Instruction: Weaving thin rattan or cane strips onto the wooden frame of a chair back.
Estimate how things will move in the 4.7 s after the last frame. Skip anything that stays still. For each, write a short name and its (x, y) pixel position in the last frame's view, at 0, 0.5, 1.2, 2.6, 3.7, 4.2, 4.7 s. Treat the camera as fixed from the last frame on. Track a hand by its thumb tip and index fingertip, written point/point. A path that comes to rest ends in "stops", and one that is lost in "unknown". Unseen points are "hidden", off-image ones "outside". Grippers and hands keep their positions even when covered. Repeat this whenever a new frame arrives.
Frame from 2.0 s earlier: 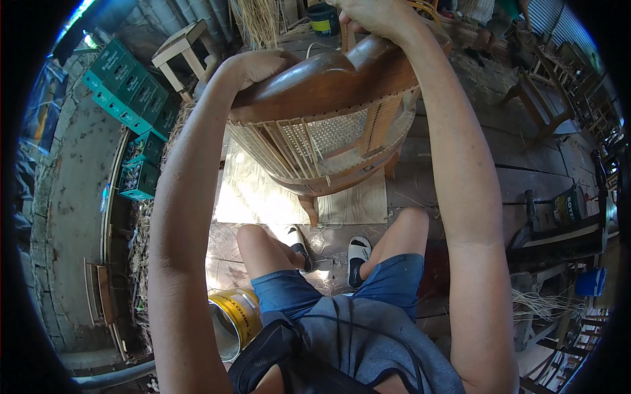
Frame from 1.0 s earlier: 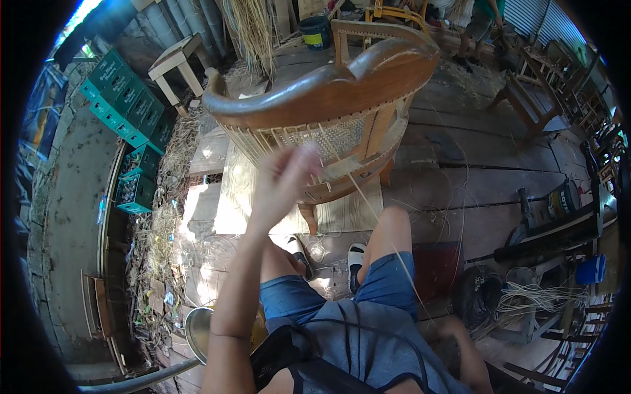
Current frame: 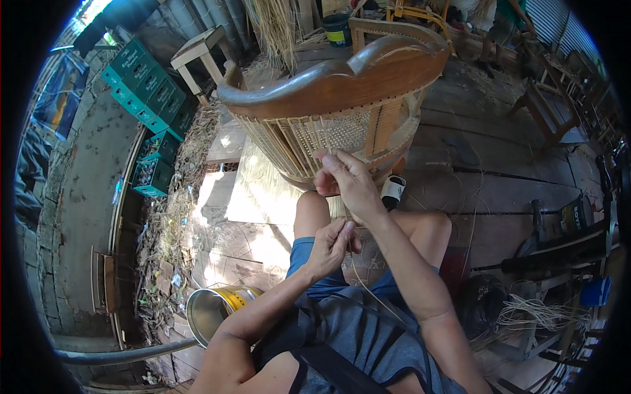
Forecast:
thin rattan strip: (345, 231) (330, 181) (327, 185) (331, 166) (317, 350) (264, 380) (276, 299)
left hand: (352, 225)/(362, 227) (329, 141)/(338, 144) (328, 175)/(336, 174) (337, 196)/(340, 191) (286, 369)/(295, 370) (261, 357)/(284, 366) (281, 314)/(303, 318)
right hand: (329, 162)/(318, 159) (335, 188)/(328, 192) (348, 193)/(342, 200) (325, 97)/(322, 110) (437, 190)/(431, 190) (337, 180)/(334, 185) (337, 174)/(334, 185)

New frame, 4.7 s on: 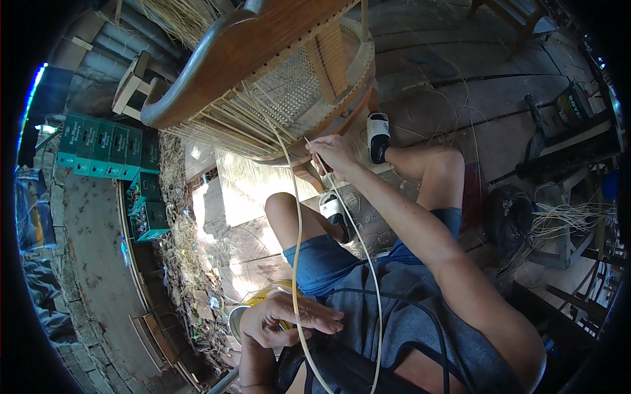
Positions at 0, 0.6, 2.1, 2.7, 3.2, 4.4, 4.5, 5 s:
thin rattan strip: (298, 310) (298, 310) (354, 237) (321, 165) (302, 156) hidden hidden (224, 4)
left hand: (307, 332)/(330, 329) (304, 331)/(330, 321) (314, 166)/(324, 169) (154, 107)/(170, 99) (196, 21)/(203, 21) (230, 47)/(229, 49) (237, 49)/(239, 49) (224, 14)/(232, 24)
right hand: (309, 144)/(311, 156) (309, 143)/(309, 155) (305, 121)/(311, 126) (244, 46)/(240, 45) (251, 14)/(238, 19) (264, 92)/(262, 93) (257, 83)/(257, 84) (273, 79)/(273, 71)

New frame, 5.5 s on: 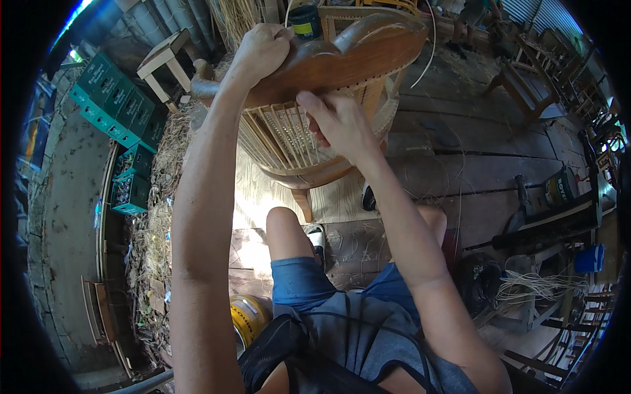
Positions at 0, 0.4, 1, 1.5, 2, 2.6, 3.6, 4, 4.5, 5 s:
thin rattan strip: (291, 10) (468, 37) (317, 147) (423, 26) outside outside (282, 55) (274, 44) (266, 36) (271, 40)
left hand: (290, 32)/(289, 35) (293, 29)/(294, 36) (290, 33)/(297, 39) (294, 19)/(303, 24) outside (258, 18)/(255, 17) (271, 39)/(268, 42) (275, 55)/(276, 59) (279, 58)/(282, 60) (283, 61)/(289, 63)
right hand: (314, 99)/(316, 118) (311, 108)/(307, 130) (322, 172)/(323, 177) (328, 161)/(330, 165) (520, 43)/(471, 23) (299, 31)/(298, 32) (297, 64)/(296, 68) (292, 70)/(292, 71) (294, 74)/(301, 77) (298, 70)/(307, 73)

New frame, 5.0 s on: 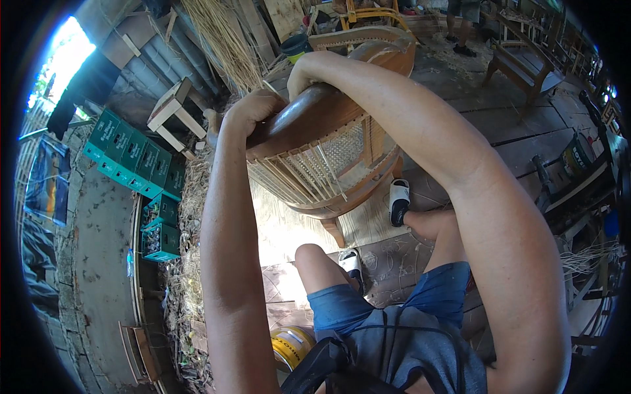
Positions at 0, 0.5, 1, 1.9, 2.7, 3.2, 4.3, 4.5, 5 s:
thin rattan strip: (270, 87) (281, 87) (360, 210) (333, 172) (349, 179) (351, 199) (308, 266) (343, 245) (334, 250)
left hand: (287, 105)/(292, 105) (290, 109)/(298, 112) (263, 121)/(271, 131) (328, 180)/(325, 175) (289, 169)/(290, 160) (340, 197)/(347, 207) (271, 178)/(280, 195) (307, 167)/(318, 181) (314, 172)/(318, 181)
right hand: (302, 111)/(311, 111) (331, 147)/(342, 159) (391, 258)/(393, 264) (327, 153)/(317, 159) (361, 193)/(355, 200) (370, 219)/(367, 224) (324, 320)/(315, 321) (361, 319)/(352, 324) (353, 302)/(348, 309)

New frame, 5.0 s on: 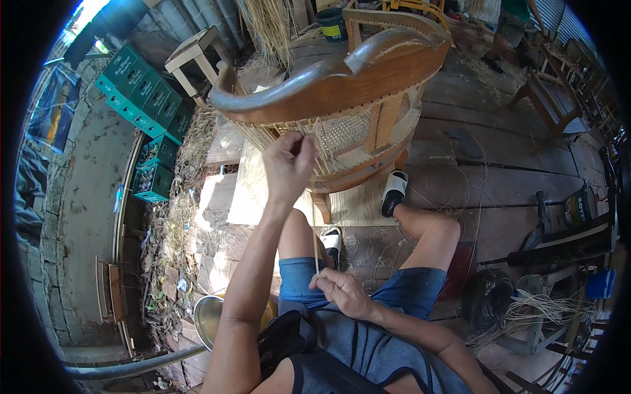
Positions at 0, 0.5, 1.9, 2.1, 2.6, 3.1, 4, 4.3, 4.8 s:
thin rattan strip: (314, 222) (335, 197) (356, 201) (354, 204) (339, 198) (342, 197) (344, 166) (340, 158) (337, 157)
left hand: (313, 138)/(315, 148) (314, 141)/(315, 153) (335, 133)/(330, 146) (367, 226)/(365, 223) (357, 236)/(359, 232) (349, 230)/(354, 221) (337, 180)/(340, 178) (341, 187)/(338, 176) (349, 193)/(338, 170)
right hand: (321, 279)/(315, 285) (350, 254)/(346, 258) (376, 258)/(371, 258) (369, 250)/(366, 249) (343, 190)/(340, 189) (342, 175)/(338, 179) (329, 133)/(332, 136) (328, 138)/(327, 144) (318, 137)/(320, 137)

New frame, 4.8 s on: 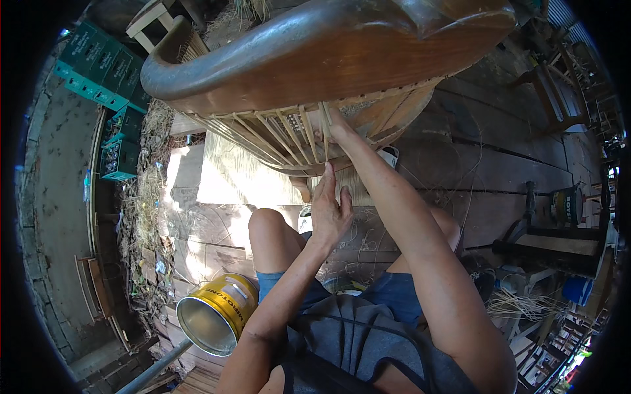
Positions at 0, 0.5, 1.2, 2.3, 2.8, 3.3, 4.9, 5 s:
wooden chair with cane weave: (317, 91) (317, 91) (317, 91) (317, 91) (317, 91) (294, 81) (344, 172) (340, 178)
thin rattan strip: (326, 138) (321, 113) (320, 128) (322, 137) (374, 240) stops
left hand: (341, 188)/(329, 161) (299, 117)/(319, 139) (337, 187)/(341, 196) (308, 160)/(307, 158) outside outside (374, 322)/(389, 311) (371, 332)/(381, 323)
right hand: (303, 112)/(304, 109) (308, 103)/(307, 104) (311, 102)/(306, 106) (321, 100)/(320, 102) outside unknown

